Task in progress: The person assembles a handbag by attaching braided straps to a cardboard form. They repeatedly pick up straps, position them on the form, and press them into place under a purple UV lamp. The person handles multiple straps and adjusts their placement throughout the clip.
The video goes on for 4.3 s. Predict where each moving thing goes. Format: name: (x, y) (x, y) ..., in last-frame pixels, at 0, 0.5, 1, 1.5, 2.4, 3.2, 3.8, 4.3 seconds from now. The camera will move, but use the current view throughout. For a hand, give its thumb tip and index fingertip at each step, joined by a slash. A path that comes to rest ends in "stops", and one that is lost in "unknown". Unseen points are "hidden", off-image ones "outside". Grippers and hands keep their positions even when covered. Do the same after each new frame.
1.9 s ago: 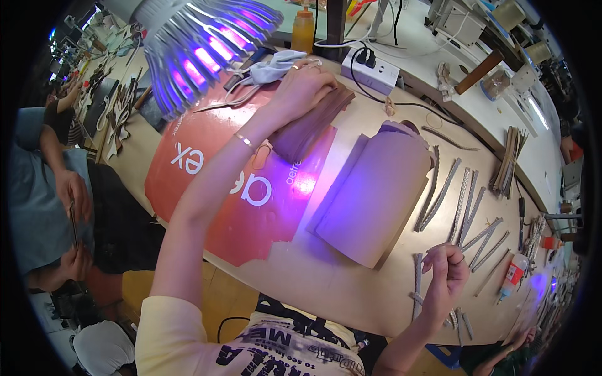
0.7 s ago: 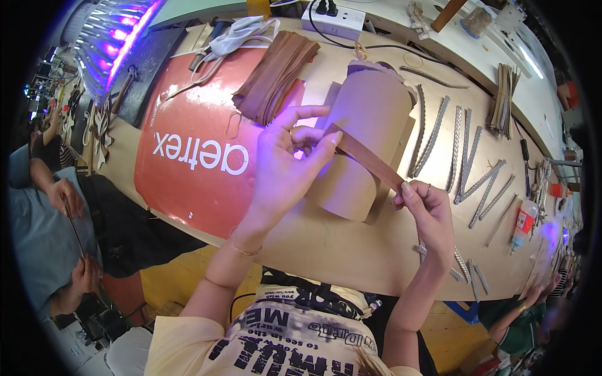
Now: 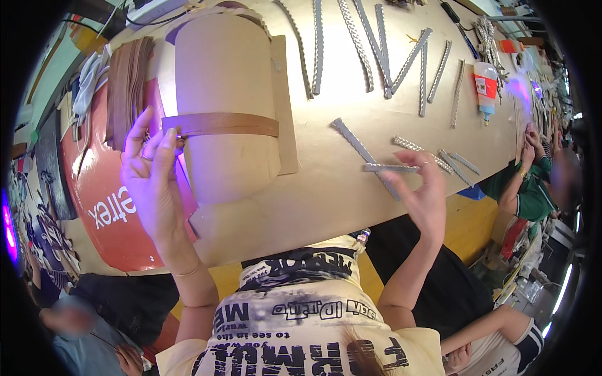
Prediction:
brown leather strip: (222, 123) (225, 122) (225, 122) (225, 122) (225, 122) (225, 122) (233, 96) (164, 129)
silver braided strap: (391, 168) (415, 166) (36, 238) (30, 226) (195, 300) (185, 292) (221, 291) (277, 305)
left hand: (170, 133)/(151, 109) (158, 141)/(134, 126) (149, 161)/(153, 129) (102, 147)/(103, 129) (176, 156)/(182, 127) (147, 128)/(159, 87) (150, 88)/(139, 68) (104, 168)/(99, 132)
right hand: (389, 173)/(400, 158) (405, 166)/(413, 164) (173, 129)/(134, 136) (160, 138)/(146, 114) (231, 279)/(221, 266) (241, 272)/(231, 257) (242, 259)/(237, 234) (244, 228)/(246, 185)

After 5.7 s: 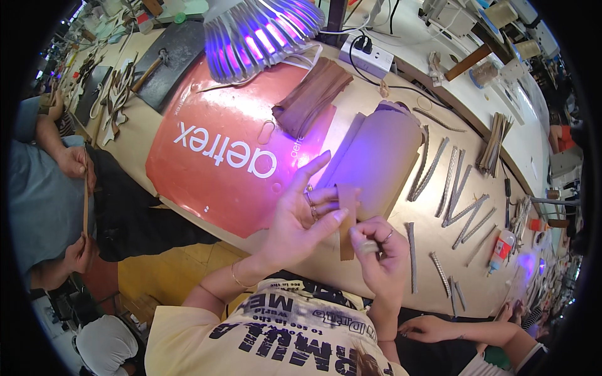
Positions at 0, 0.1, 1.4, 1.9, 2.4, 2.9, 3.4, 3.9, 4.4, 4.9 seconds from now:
brown leather strip: (348, 211) (336, 204) hidden hidden hidden hidden hidden hidden hidden hidden
silver braided strap: (369, 248) (359, 251) (409, 214) (422, 206) (416, 205) (429, 199) (366, 60) (348, 67) stops
left hand: (344, 208)/(326, 151) (335, 197)/(322, 147) (242, 39)/(238, 30) (332, 74)/(336, 69) (331, 77)/(336, 69) (333, 78)/(333, 70) (328, 81)/(328, 79) (255, 88)/(260, 91) (299, 69)/(295, 68) (334, 74)/(336, 69)
right hand: (353, 234)/(350, 238) (346, 238)/(345, 242) (402, 214)/(399, 211) (410, 202)/(408, 200) (405, 200)/(402, 199) (418, 194)/(415, 194) (349, 67)/(354, 69) (340, 78)/(341, 76) (344, 73)/(346, 77) (344, 72)/(350, 79)

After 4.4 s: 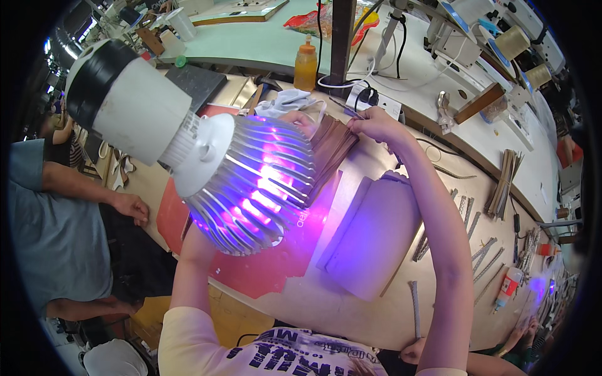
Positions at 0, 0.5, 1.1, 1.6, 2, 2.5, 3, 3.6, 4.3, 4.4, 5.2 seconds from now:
left hand: (303, 130)/(299, 127) (339, 130)/(341, 123) (299, 174)/(296, 167) (216, 130)/(216, 136) (250, 85)/(230, 88) (270, 85)/(259, 74) (335, 129)/(342, 121) (337, 134)/(340, 125) (338, 133)/(339, 127) (336, 134)/(338, 128) (316, 132)/(317, 126)

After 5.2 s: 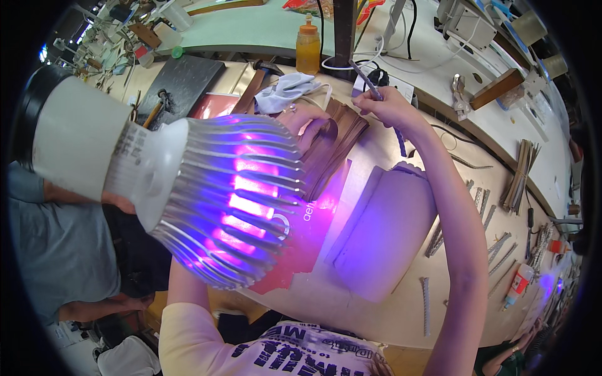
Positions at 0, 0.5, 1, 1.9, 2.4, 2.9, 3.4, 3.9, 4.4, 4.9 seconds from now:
silver braided strap: (378, 96) (372, 95) (370, 100) (364, 101) (404, 189) (358, 262) (322, 319) (380, 169) (373, 309) (375, 309)
brown leather strip: (326, 134) (333, 110) (338, 116) (338, 118) hidden hidden hidden (178, 218) stops
left hand: (321, 119)/(322, 112) (339, 113)/(335, 89) (340, 110)/(339, 91) (342, 109)/(344, 92) (339, 111)/(341, 105) (337, 109)/(338, 106) (339, 112)/(340, 102) (319, 206)/(341, 204) (254, 168)/(275, 162) (260, 132)/(274, 125)
right hand: (352, 104)/(356, 110) (348, 101)/(357, 113) (351, 116)/(359, 116) (355, 120)/(360, 114) (348, 214)/(342, 199) (324, 276)/(319, 265) (324, 314)/(307, 305) (370, 193)/(374, 169) (380, 322)/(388, 307) (345, 121)/(354, 109)

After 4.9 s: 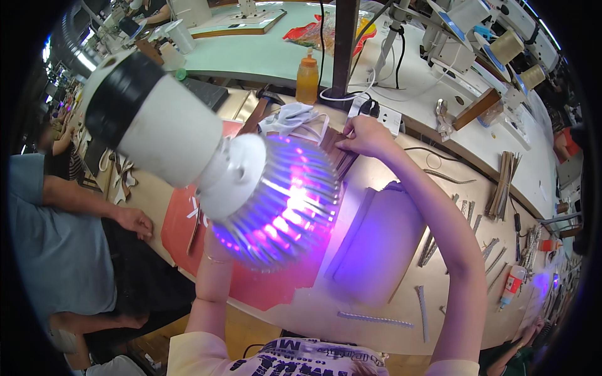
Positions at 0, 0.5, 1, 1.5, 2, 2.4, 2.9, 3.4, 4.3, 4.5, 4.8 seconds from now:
brown leather strip: hidden (266, 132) (278, 202) (278, 176) (282, 158) (291, 165) hidden hidden hidden hidden hidden
left hand: (265, 156)/(277, 150) (267, 144)/(277, 136) (276, 143)/(284, 131) (274, 163)/(294, 158) (272, 169)/(290, 163) (284, 173)/(300, 170) (285, 173)/(299, 172) (312, 206)/(328, 204) (301, 200)/(316, 197) (296, 195)/(311, 191) (296, 194)/(311, 191)
right hand: (340, 147)/(348, 136) (340, 148)/(347, 142) (305, 174)/(298, 162) (339, 145)/(344, 134) (348, 151)/(353, 141) (346, 148)/(351, 140) (345, 211)/(346, 208) (337, 257)/(340, 247) (349, 147)/(353, 139) stops

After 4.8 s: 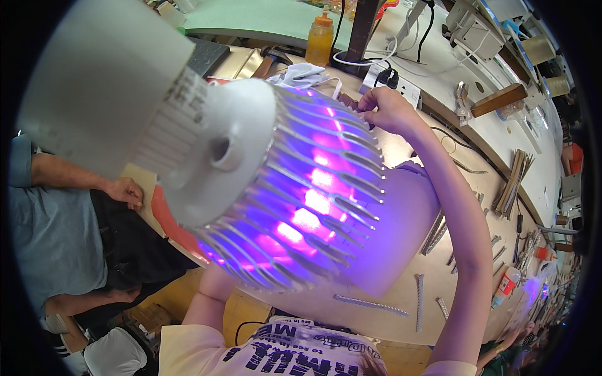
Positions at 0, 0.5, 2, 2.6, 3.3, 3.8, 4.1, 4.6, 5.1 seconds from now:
brown leather strip: hidden hidden hidden hidden hidden (283, 283) (294, 267) (301, 208) (309, 199)
left hand: (300, 164)/(316, 162) (296, 162)/(308, 160) (327, 108)/(327, 101) (329, 102)/(329, 97) (293, 229)/(297, 221) (272, 256)/(306, 245) (306, 247)/(321, 250) (300, 222)/(298, 198) (307, 218)/(299, 187)
right hand: (359, 118)/(364, 111) (358, 209)/(358, 199) (361, 164)/(363, 152) (343, 242)/(335, 227) (327, 248)/(316, 211) (295, 285)/(294, 273) (330, 223)/(324, 202) (331, 188)/(329, 177) (328, 192)/(329, 184)

